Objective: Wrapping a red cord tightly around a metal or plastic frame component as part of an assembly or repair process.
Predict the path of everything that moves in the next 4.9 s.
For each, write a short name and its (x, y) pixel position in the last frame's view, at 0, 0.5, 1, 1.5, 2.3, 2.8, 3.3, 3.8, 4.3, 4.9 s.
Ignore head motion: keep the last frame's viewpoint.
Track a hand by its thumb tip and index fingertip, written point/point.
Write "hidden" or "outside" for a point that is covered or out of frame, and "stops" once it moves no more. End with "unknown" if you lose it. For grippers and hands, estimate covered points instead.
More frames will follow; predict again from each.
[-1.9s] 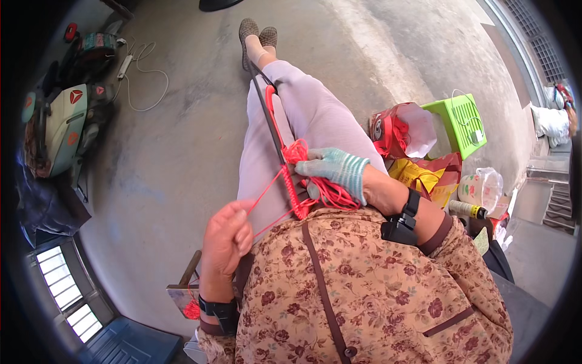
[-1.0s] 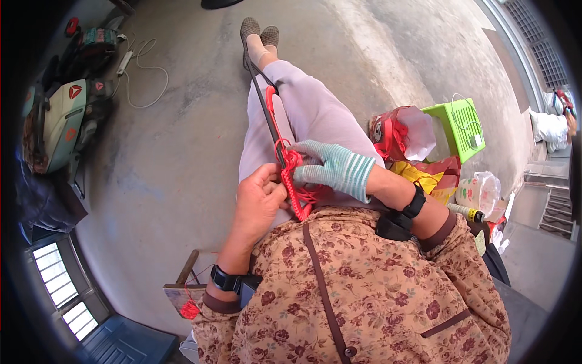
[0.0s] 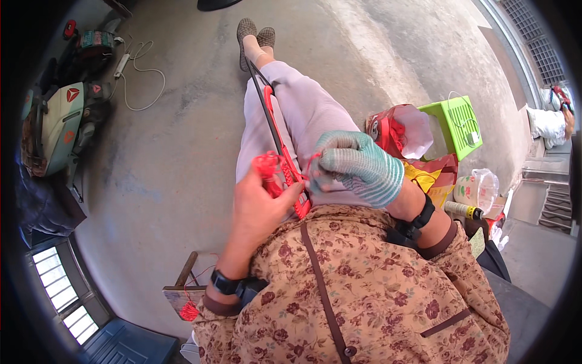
red cord bundle: (271, 175) (219, 174) (317, 143) (341, 180) (298, 208) (340, 170) (340, 139) (247, 172) (136, 192) (241, 169)
left hand: (288, 180)/(277, 164) (229, 175)/(222, 161) (262, 172)/(255, 153) (221, 184)/(249, 175) (274, 169)/(283, 172) (264, 201)/(274, 209) (242, 171)/(254, 156) (243, 169)/(245, 159) (113, 192)/(125, 172) (242, 175)/(235, 160)
right hand: (323, 155)/(319, 165) (322, 144)/(312, 133) (334, 146)/(321, 135) (318, 164)/(314, 168) (289, 228)/(302, 207) (337, 129)/(329, 142) (327, 129)/(328, 133) (307, 145)/(307, 115) (319, 129)/(308, 146) (348, 105)/(339, 111)

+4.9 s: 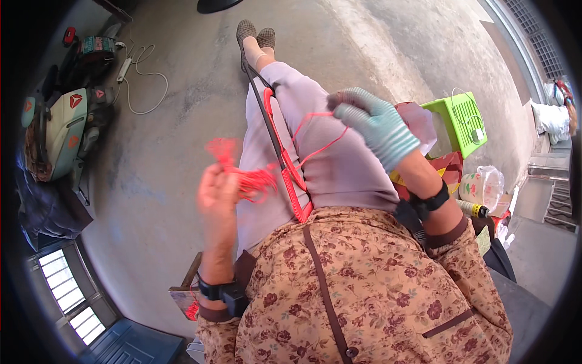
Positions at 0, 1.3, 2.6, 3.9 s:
red cord bundle: (240, 173) (318, 189) (217, 185) (275, 184)
left hand: (242, 178)/(235, 163) (202, 220)/(221, 208) (194, 181)/(207, 168) (269, 194)/(273, 187)
right hand: (344, 106)/(336, 112) (292, 190)/(293, 185) (288, 154)/(288, 109) (306, 184)/(303, 169)

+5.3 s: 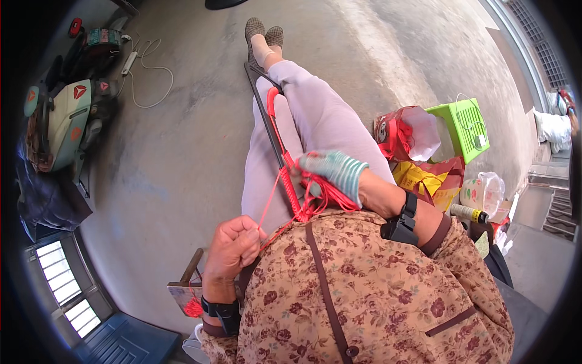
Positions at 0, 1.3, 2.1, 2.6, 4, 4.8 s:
red cord bundle: (320, 185) (220, 162) (188, 195) (273, 166) (356, 120) (299, 193)
left hand: (254, 228)/(259, 234) (213, 169)/(222, 153) (156, 190)/(171, 163) (281, 174)/(271, 157) (266, 176)/(284, 150) (262, 172)/(269, 175)
right hand: (300, 157)/(300, 165) (322, 119)/(319, 102) (282, 158)/(276, 130) (316, 140)/(309, 146) (385, 107)/(373, 111) (286, 208)/(293, 199)

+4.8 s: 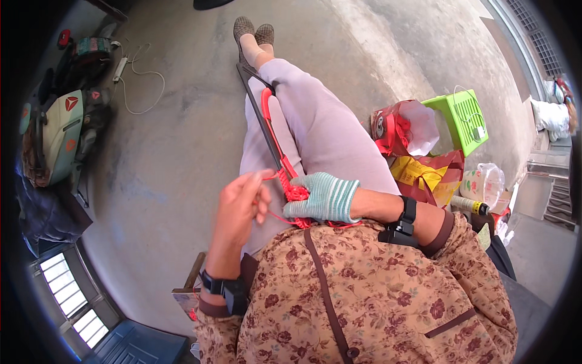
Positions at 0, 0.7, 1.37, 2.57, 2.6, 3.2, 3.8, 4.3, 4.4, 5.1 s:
red cord bundle: (300, 196) (346, 168) (344, 142) (140, 210) (166, 204) (229, 170) (288, 175) (443, 167) (397, 151) (328, 146)
left hand: (262, 176)/(269, 179) (263, 192)/(274, 201) (262, 177)/(267, 160) (130, 207)/(138, 186) (161, 192)/(168, 172) (228, 178)/(219, 163) (278, 181)/(279, 173) (202, 166)/(243, 141) (190, 189)/(227, 163) (219, 182)/(240, 169)
right hand: (287, 211)/(294, 201) (336, 132)/(330, 145) (333, 136)/(333, 129) (314, 129)/(300, 145) (328, 127)/(310, 144) (341, 111)/(336, 106) (307, 180)/(315, 168) (464, 163)/(425, 145) (395, 130)/(358, 126) (332, 135)/(329, 127)

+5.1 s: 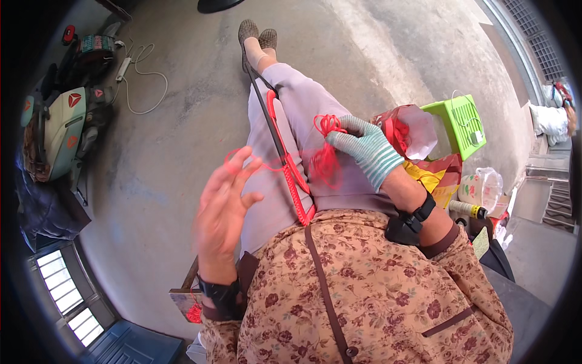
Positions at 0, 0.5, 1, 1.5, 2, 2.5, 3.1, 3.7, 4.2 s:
red cord bundle: (327, 147) (294, 169) (210, 190) (256, 175) (228, 165) (279, 169) (270, 168) (330, 124) (322, 181)
left hand: (220, 179)/(240, 167) (287, 183)/(289, 174) (173, 190)/(190, 169) (280, 182)/(270, 165) (229, 179)/(220, 166) (278, 185)/(282, 179) (270, 178)/(269, 175) (264, 172)/(263, 163) (233, 181)/(253, 181)
right hand: (331, 136)/(328, 129) (301, 169)/(298, 161) (275, 151)/(272, 116) (320, 154)/(310, 148) (328, 138)/(322, 138) (310, 190)/(309, 167) (304, 150)/(301, 140) (342, 117)/(338, 117) (306, 167)/(304, 169)

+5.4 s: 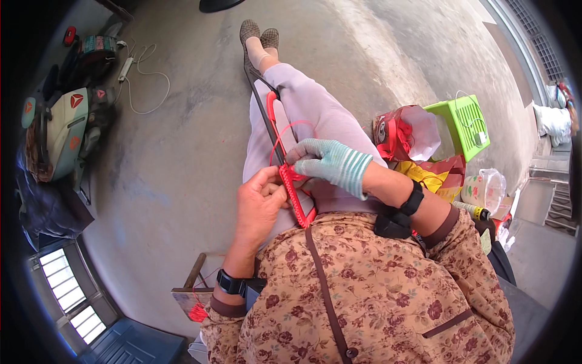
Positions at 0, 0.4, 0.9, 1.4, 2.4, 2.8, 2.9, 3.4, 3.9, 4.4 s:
red cord bundle: (293, 173) (225, 169) (147, 178) (258, 167) (395, 99) (404, 178) (403, 184) (417, 187) (402, 178) (350, 184)
black frame with red-wrapped ring: (280, 150) (280, 150) (280, 150) (280, 150) (280, 150) (286, 144) (286, 140) (359, 108) (276, 178) (250, 188)
left hand: (286, 182)/(286, 168) (200, 173)/(211, 161) (127, 187)/(137, 168) (273, 174)/(266, 163) (268, 166)/(275, 157) (289, 174)/(298, 154) (297, 192)/(303, 160) (371, 191)/(369, 173) (323, 173)/(325, 176) (323, 205)/(317, 205)
right hand: (296, 167)/(289, 163) (310, 147)/(308, 113) (317, 106)/(308, 116) (327, 121)/(326, 121) (427, 94)/(409, 86) (393, 163)/(386, 153) (394, 167)/(384, 160) (414, 162)/(404, 165) (382, 167)/(373, 165) (330, 195)/(336, 199)

